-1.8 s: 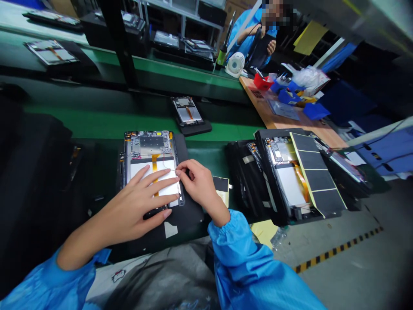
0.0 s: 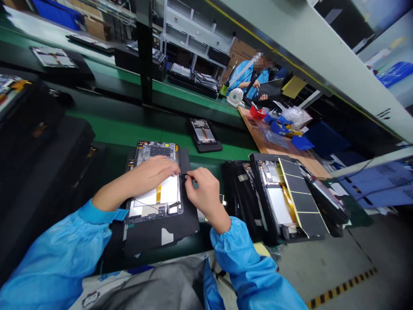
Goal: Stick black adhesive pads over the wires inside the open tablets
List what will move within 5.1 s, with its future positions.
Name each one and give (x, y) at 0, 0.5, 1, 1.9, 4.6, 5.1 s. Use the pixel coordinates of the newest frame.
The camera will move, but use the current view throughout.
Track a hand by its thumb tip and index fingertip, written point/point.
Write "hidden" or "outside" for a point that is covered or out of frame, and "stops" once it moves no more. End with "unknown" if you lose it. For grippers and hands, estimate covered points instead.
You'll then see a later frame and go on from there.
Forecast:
open tablet on black foam mat: (203, 132) (203, 132) (203, 132) (203, 132) (206, 132) (196, 128)
small black adhesive pad: (183, 175) (179, 177) (179, 182) (179, 182) hidden hidden
right hand: (189, 176)/(184, 179) (182, 180)/(179, 185) (181, 190)/(174, 186) (179, 218)/(176, 210) (220, 123)/(222, 125) unknown

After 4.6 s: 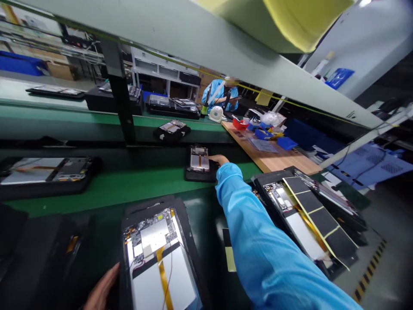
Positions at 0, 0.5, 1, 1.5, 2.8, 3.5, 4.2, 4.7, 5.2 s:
open tablet on black foam mat: (199, 160) (188, 159) (175, 158) (168, 242) (160, 263) (156, 267) stops
yellow backing sheet with black pads: (229, 251) (229, 251) (229, 251) (229, 251) (229, 251) (229, 251) (229, 251) (235, 291) outside

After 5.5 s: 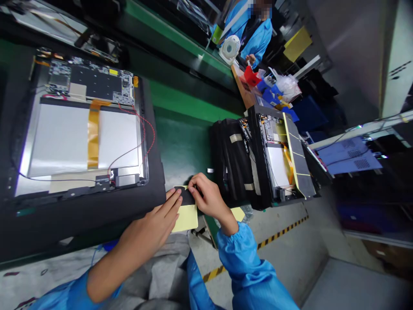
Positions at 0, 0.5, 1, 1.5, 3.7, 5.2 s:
yellow backing sheet with black pads: (186, 210) (196, 208) (203, 194) (191, 201) (180, 187) (183, 191)
small black adhesive pad: (185, 188) (206, 184) (203, 174) (236, 174) (134, 170) hidden
left hand: (175, 214)/(180, 198) (173, 212)/(183, 195) (194, 198)/(199, 186) (180, 194)/(190, 170) (108, 183)/(125, 187) (181, 206)/(180, 189)
right hand: (191, 187)/(188, 192) (219, 186)/(214, 191) (216, 178)/(211, 182) (240, 172)/(235, 169) (124, 208)/(140, 166) (185, 174)/(180, 174)

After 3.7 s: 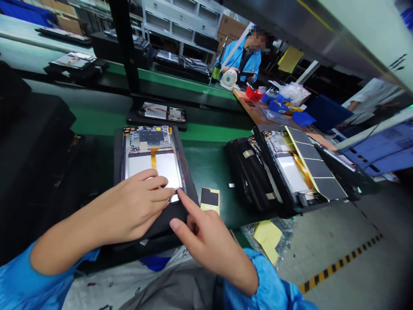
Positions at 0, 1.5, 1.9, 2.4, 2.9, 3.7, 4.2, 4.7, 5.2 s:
yellow backing sheet with black pads: (210, 201) (211, 208) (213, 210) (212, 216) stops
small black adhesive pad: hidden (206, 193) (208, 192) (214, 160) (197, 164) (183, 168) stops
left hand: (166, 201)/(172, 204) (211, 221)/(207, 206) (208, 219)/(208, 207) (194, 211)/(208, 198) (175, 165)/(177, 166) (183, 161)/(181, 162) (181, 157)/(180, 161) stops
right hand: (176, 218)/(179, 188) (210, 191)/(205, 193) (214, 188)/(212, 192) (216, 160)/(215, 165) (197, 173)/(199, 167) (179, 182)/(184, 173) (185, 183)/(188, 172) stops

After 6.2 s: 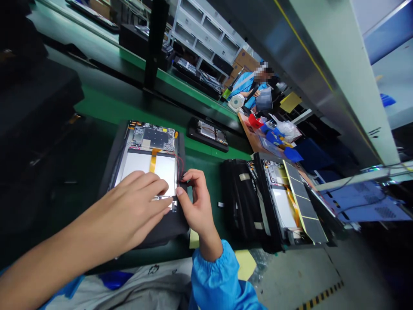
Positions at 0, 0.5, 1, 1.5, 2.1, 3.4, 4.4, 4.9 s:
small black adhesive pad: (181, 179) (182, 181) (182, 181) (182, 178) (183, 176) (173, 168) (181, 161) (186, 157)
left hand: (164, 204)/(166, 209) (164, 206)/(176, 205) (163, 206)/(176, 204) (170, 183)/(179, 183) (182, 165)/(177, 170) (181, 156)/(174, 159) (181, 153)/(178, 159) (184, 158)/(181, 162)
right hand: (179, 189)/(183, 182) (181, 190)/(183, 183) (180, 192)/(183, 182) (179, 188)/(183, 178) (177, 187)/(183, 178) (184, 173)/(175, 169) (193, 167)/(180, 160) (202, 165)/(187, 158)

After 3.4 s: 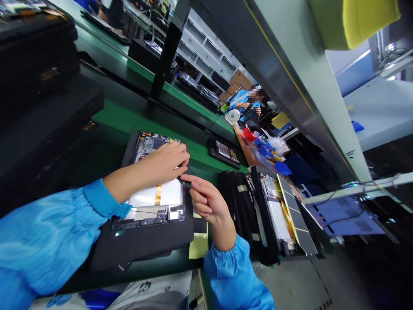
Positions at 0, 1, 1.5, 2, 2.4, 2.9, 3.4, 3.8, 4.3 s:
small black adhesive pad: (180, 178) (186, 171) (192, 168) (200, 174) (205, 184) (188, 189) (182, 186) (185, 188) (183, 183)
left hand: (185, 166)/(179, 169) (186, 164)/(183, 169) (191, 168)/(187, 172) (192, 165)/(184, 179) (185, 173)/(185, 178) (183, 167)/(180, 172) (182, 167)/(180, 171) (180, 188)/(177, 196) (168, 205)/(176, 211)
right hand: (190, 184)/(181, 178) (198, 177)/(186, 170) (206, 176)/(192, 168) (200, 173)/(204, 182) (206, 188)/(211, 188) (188, 206)/(197, 191) (181, 198)/(188, 189) (182, 199)/(189, 191) (179, 201)/(188, 186)

